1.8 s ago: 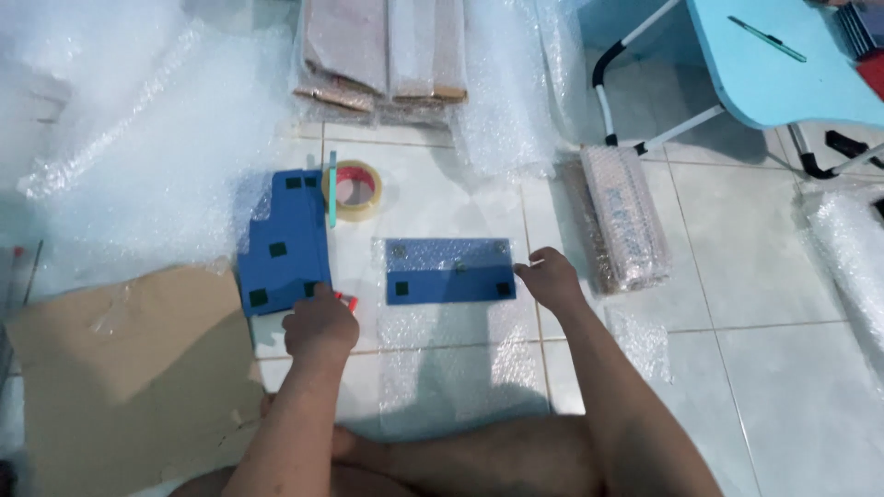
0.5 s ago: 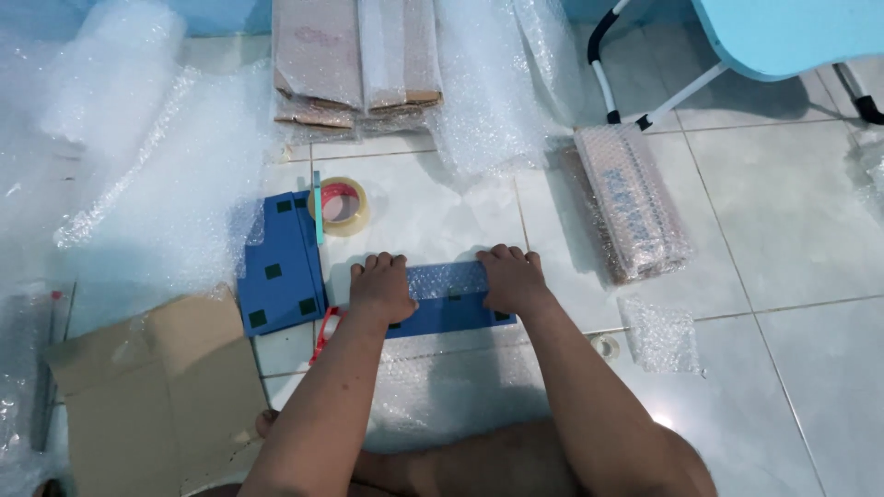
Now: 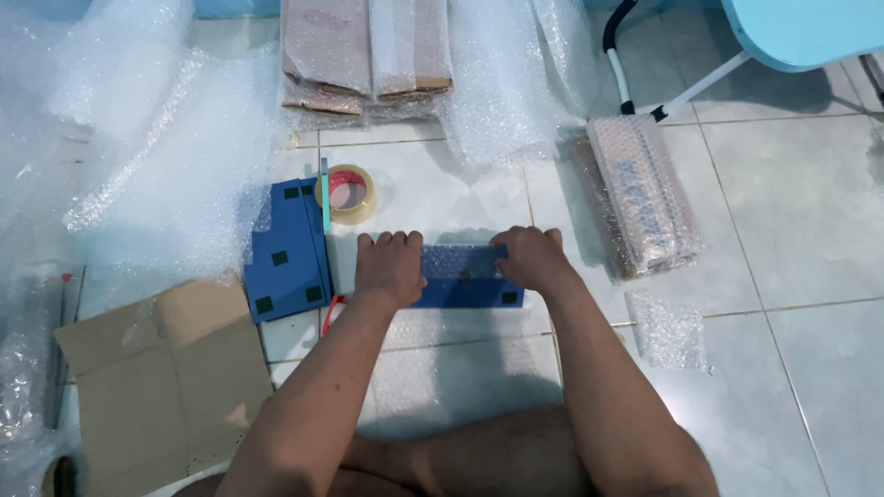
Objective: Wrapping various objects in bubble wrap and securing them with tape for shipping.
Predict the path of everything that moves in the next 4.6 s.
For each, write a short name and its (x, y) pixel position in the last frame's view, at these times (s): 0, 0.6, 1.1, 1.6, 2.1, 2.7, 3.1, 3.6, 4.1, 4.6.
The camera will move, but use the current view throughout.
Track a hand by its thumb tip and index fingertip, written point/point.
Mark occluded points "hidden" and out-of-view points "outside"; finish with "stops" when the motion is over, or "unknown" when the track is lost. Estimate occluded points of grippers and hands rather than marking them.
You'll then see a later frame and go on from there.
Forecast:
blue-backed rectangular mirror panel: (457, 276) (459, 297) (467, 307) (449, 317) (449, 317) (449, 317) (449, 317) (454, 313) (448, 313) (444, 318)
bubble wrap sheet: (456, 340) (461, 364) (470, 351) (459, 356) (459, 356) (459, 356) (459, 356) (464, 352) (458, 349) (453, 353)
left hand: (424, 277)/(411, 251) (405, 308)/(413, 297) (366, 346)/(366, 342) (392, 342)/(394, 293) (385, 342)/(383, 279) (383, 342)/(394, 295) (378, 342)/(389, 300) (399, 328)/(379, 305) (400, 333)/(367, 299) (392, 339)/(373, 301)
right hand: (506, 264)/(496, 248) (507, 290)/(494, 288) (524, 331)/(512, 318) (413, 358)/(414, 325) (413, 319)/(409, 316) (544, 248)/(542, 232) (616, 229)/(575, 245) (522, 288)/(552, 268) (509, 307)/(531, 278) (417, 320)/(420, 313)

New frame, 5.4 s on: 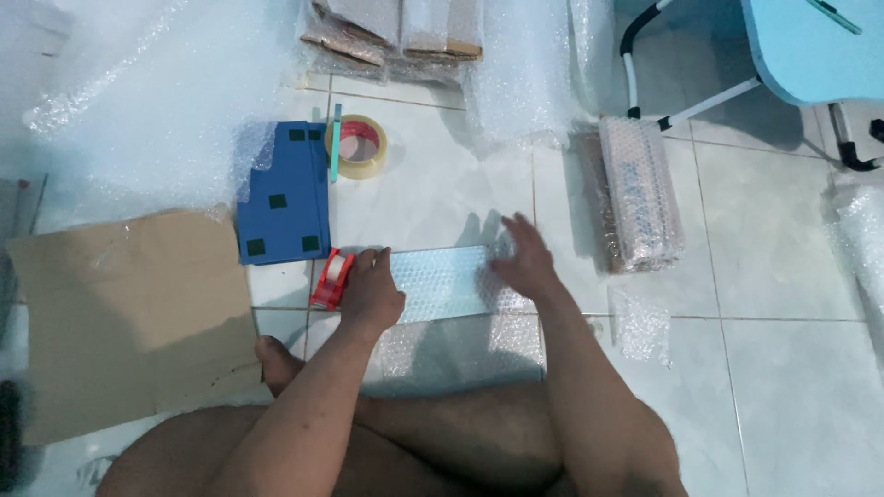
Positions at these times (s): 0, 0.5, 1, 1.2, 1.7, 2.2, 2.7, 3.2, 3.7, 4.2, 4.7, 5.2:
blue-backed rectangular mirror panel: (449, 283) (446, 282) (449, 265) (451, 257) (452, 288) (454, 296) (455, 299) (460, 312) (459, 320) (452, 296) stops
bubble wrap sheet: (453, 318) (449, 312) (449, 301) (451, 290) (452, 292) (454, 296) (455, 298) (460, 309) (458, 318) (452, 293) stops
left hand: (397, 294)/(383, 255) (399, 290)/(391, 243) (401, 268)/(406, 237) (403, 265)/(411, 245) (403, 308)/(410, 290) (402, 326)/(404, 308) (402, 303)/(413, 254) (420, 309)/(422, 293) (464, 306)/(455, 282) (442, 259)/(441, 256) (431, 239)/(429, 267) (430, 239)/(426, 274)
right hand: (494, 262)/(503, 219) (481, 301)/(480, 251) (487, 268)/(493, 240) (497, 263)/(496, 249) (499, 317)/(490, 290) (486, 313)/(486, 274) (498, 313)/(499, 273) (521, 277)/(512, 264) (503, 267)/(496, 276) (492, 233)/(480, 240) (490, 239)/(483, 253) (478, 246)/(476, 253)

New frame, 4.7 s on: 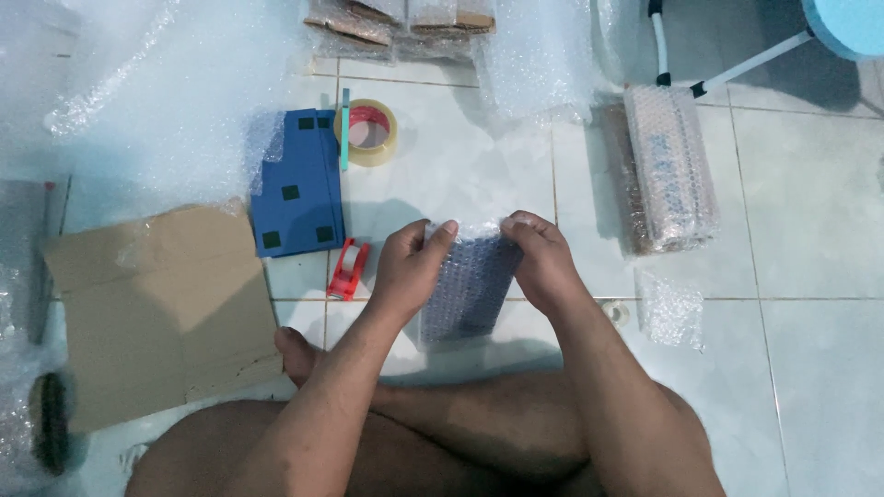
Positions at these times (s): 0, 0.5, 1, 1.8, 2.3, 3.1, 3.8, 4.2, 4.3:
blue-backed rectangular mirror panel: (467, 284) (468, 287) (471, 283) (469, 291) (468, 288) (465, 293) (471, 275) (485, 240) (490, 240)
bubble wrap sheet: (467, 280) (468, 282) (471, 277) (469, 286) (468, 282) (465, 288) (471, 270) (485, 237) (490, 239)
left hand: (448, 224)/(447, 253) (447, 225)/(444, 261) (476, 238)/(468, 251) (460, 245)/(458, 249) (461, 239)/(465, 243) (457, 243)/(461, 244) (464, 239)/(466, 248) (475, 240)/(474, 224) (476, 242)/(476, 227)
right hand: (511, 222)/(504, 236) (499, 230)/(496, 237) (501, 231)/(489, 232) (499, 234)/(489, 239) (490, 241)/(485, 243) (507, 228)/(502, 235) (500, 236)/(492, 239) (508, 236)/(504, 229) (511, 240)/(506, 235)

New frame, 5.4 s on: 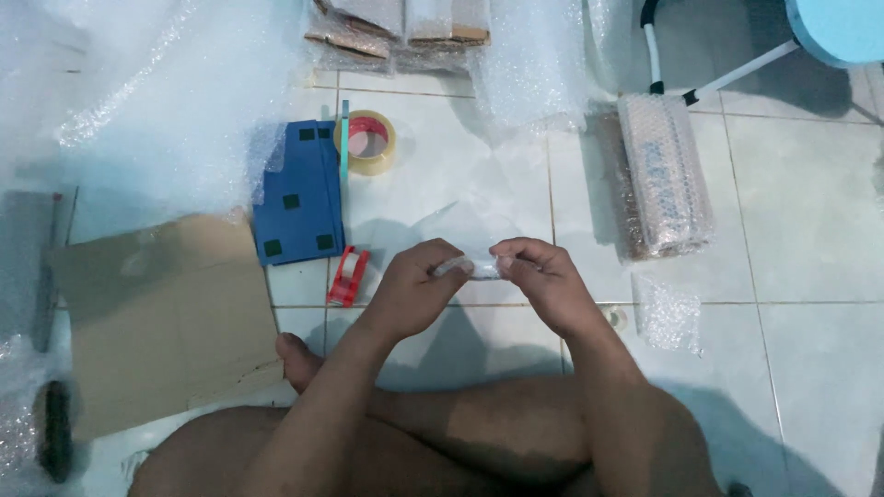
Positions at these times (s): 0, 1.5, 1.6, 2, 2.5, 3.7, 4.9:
blue-backed rectangular mirror panel: (482, 268) (458, 257) (457, 263) (459, 275) (448, 281) stops
bubble wrap sheet: (482, 268) (458, 257) (457, 263) (459, 275) (448, 281) stops
red tape dispenser: (348, 276) (348, 276) (348, 276) (348, 276) (350, 275) (444, 242) (416, 223)
left hand: (458, 266)/(467, 276) (462, 352)/(434, 310) (469, 339)/(432, 302) (428, 310)/(423, 269) (334, 262)/(338, 263) (455, 288)/(423, 212) (428, 271)/(395, 197)
right hand: (506, 265)/(494, 257) (483, 300)/(491, 271) (480, 287)/(498, 267) (469, 313)/(481, 308) (393, 282)/(392, 281) (474, 261)/(463, 274) (449, 269)/(448, 283)

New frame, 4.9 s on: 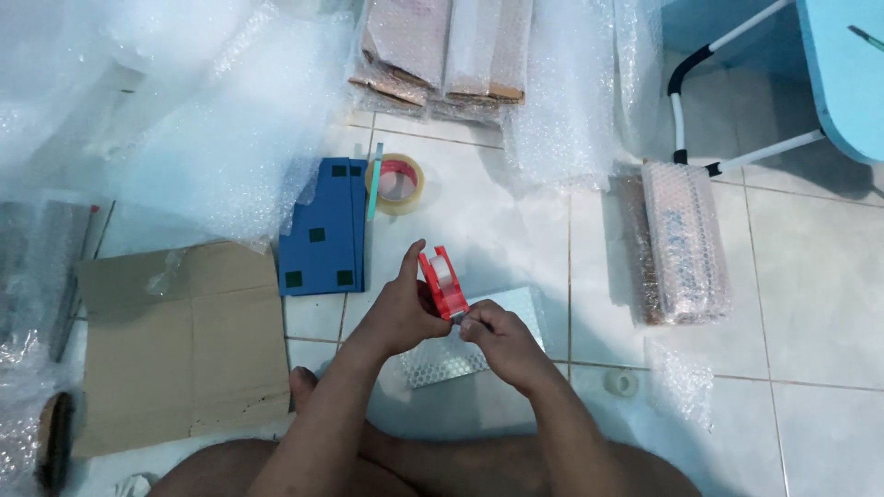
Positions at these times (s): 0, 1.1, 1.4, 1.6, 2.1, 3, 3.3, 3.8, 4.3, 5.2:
red tape dispenser: (442, 282) (430, 271) (412, 274) (408, 272) (409, 257) stops
left hand: (448, 327)/(421, 247) (443, 314)/(407, 242) (423, 306)/(397, 244) (415, 299)/(384, 248) (466, 353)/(469, 320) (465, 364)/(472, 352) (466, 363)/(472, 352) (466, 366)/(471, 354) stops
right hand: (467, 324)/(463, 337) (471, 320)/(472, 323) (474, 324)/(477, 323) (482, 323)/(482, 319) (550, 335)/(549, 329) (490, 350)/(508, 336) (487, 348)/(510, 334) (485, 339)/(512, 337) (488, 344)/(515, 341) (494, 345)/(520, 340)

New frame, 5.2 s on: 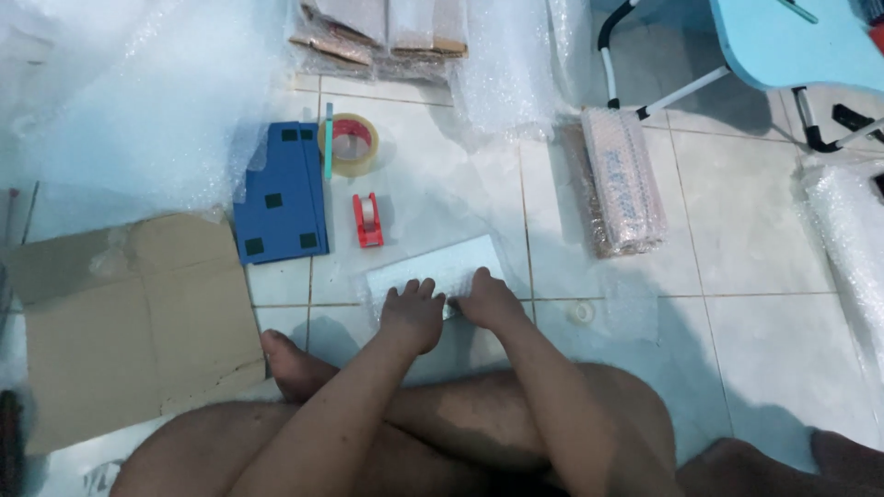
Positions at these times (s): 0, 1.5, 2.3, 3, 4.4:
blue-backed rectangular mirror panel: (435, 277) (464, 272) (448, 279) (463, 294) (465, 312)
bubble wrap sheet: (435, 277) (464, 272) (448, 276) (463, 290) (465, 309)
left hand: (425, 316)/(438, 301) (400, 266)/(390, 252) (436, 267)/(433, 226) (462, 249)/(456, 255) (453, 258)/(450, 268)
right hand: (455, 295)/(479, 289) (534, 254)/(529, 249) (489, 258)/(481, 239) (498, 244)/(483, 254) (507, 273)/(498, 269)

